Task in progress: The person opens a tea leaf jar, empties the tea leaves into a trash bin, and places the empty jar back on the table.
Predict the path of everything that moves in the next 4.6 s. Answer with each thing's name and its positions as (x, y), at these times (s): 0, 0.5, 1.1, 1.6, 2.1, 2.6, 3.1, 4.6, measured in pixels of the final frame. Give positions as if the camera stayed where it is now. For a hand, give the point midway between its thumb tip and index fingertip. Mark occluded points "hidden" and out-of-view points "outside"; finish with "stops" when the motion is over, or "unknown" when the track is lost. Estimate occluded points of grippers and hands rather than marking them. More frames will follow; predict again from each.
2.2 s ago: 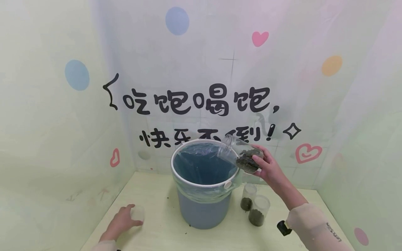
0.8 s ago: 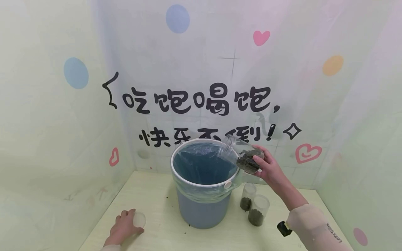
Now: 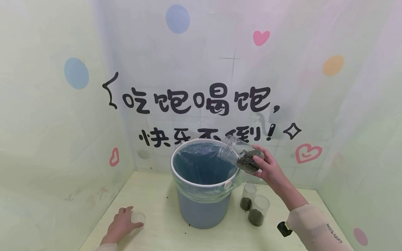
left hand: (133, 215) (133, 207) (140, 189) (148, 173) (154, 160) (164, 155) (171, 159) (172, 163)

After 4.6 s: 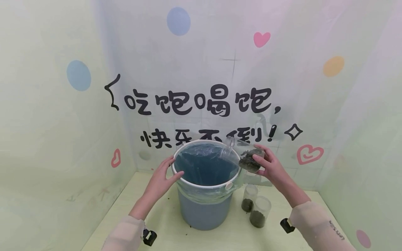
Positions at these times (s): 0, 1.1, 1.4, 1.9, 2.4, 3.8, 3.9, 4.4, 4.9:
clear plastic tea jar: (242, 154) (238, 153) (239, 154) (238, 154) (236, 155) (233, 156) stops
right hand: (248, 150) (243, 147) (243, 147) (243, 147) (240, 146) (235, 148) stops

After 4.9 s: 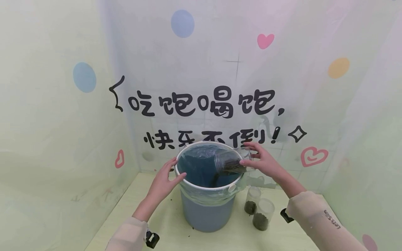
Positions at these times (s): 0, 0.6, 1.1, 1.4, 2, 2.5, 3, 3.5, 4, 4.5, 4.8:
right hand: (237, 152) (236, 152) (235, 153) (234, 152) (232, 149) (231, 148) (230, 148) (230, 147) (230, 147) (228, 147) (226, 148)

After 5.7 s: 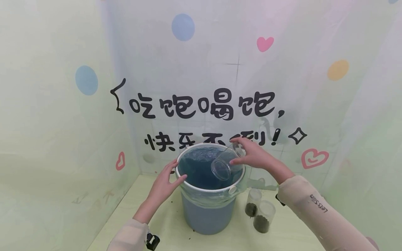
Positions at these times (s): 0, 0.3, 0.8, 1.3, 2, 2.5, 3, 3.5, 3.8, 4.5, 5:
clear plastic tea jar: (228, 161) (228, 161) (225, 159) (221, 155) (226, 157) (224, 153) (228, 156) (229, 157) (226, 156) (230, 158) (234, 156)
right hand: (225, 152) (225, 151) (223, 149) (221, 144) (224, 147) (224, 141) (226, 146) (227, 145) (228, 143) (230, 146) (234, 145)

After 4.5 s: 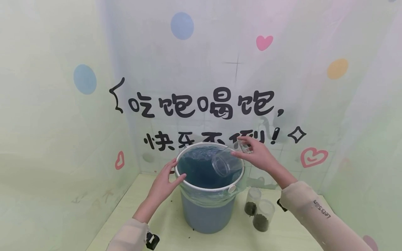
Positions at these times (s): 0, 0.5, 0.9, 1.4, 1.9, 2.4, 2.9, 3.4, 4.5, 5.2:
clear plastic tea jar: (230, 157) (233, 155) (235, 153) (238, 150) (243, 145) (251, 139) (256, 135) (273, 128) (296, 137) (301, 149)
right hand: (230, 145) (234, 144) (238, 143) (243, 143) (249, 141) (257, 139) (261, 137) (274, 135) (292, 144) (296, 156)

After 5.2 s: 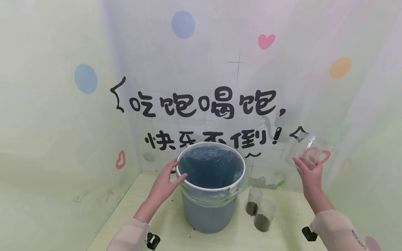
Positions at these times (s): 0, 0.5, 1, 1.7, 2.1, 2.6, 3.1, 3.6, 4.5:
clear plastic tea jar: (303, 149) (310, 161) (308, 173) (301, 187) (297, 195) (294, 201) (292, 207) stops
right hand: (298, 156) (307, 162) (303, 173) (297, 188) (293, 195) (289, 201) (288, 209) (289, 211) (292, 214)

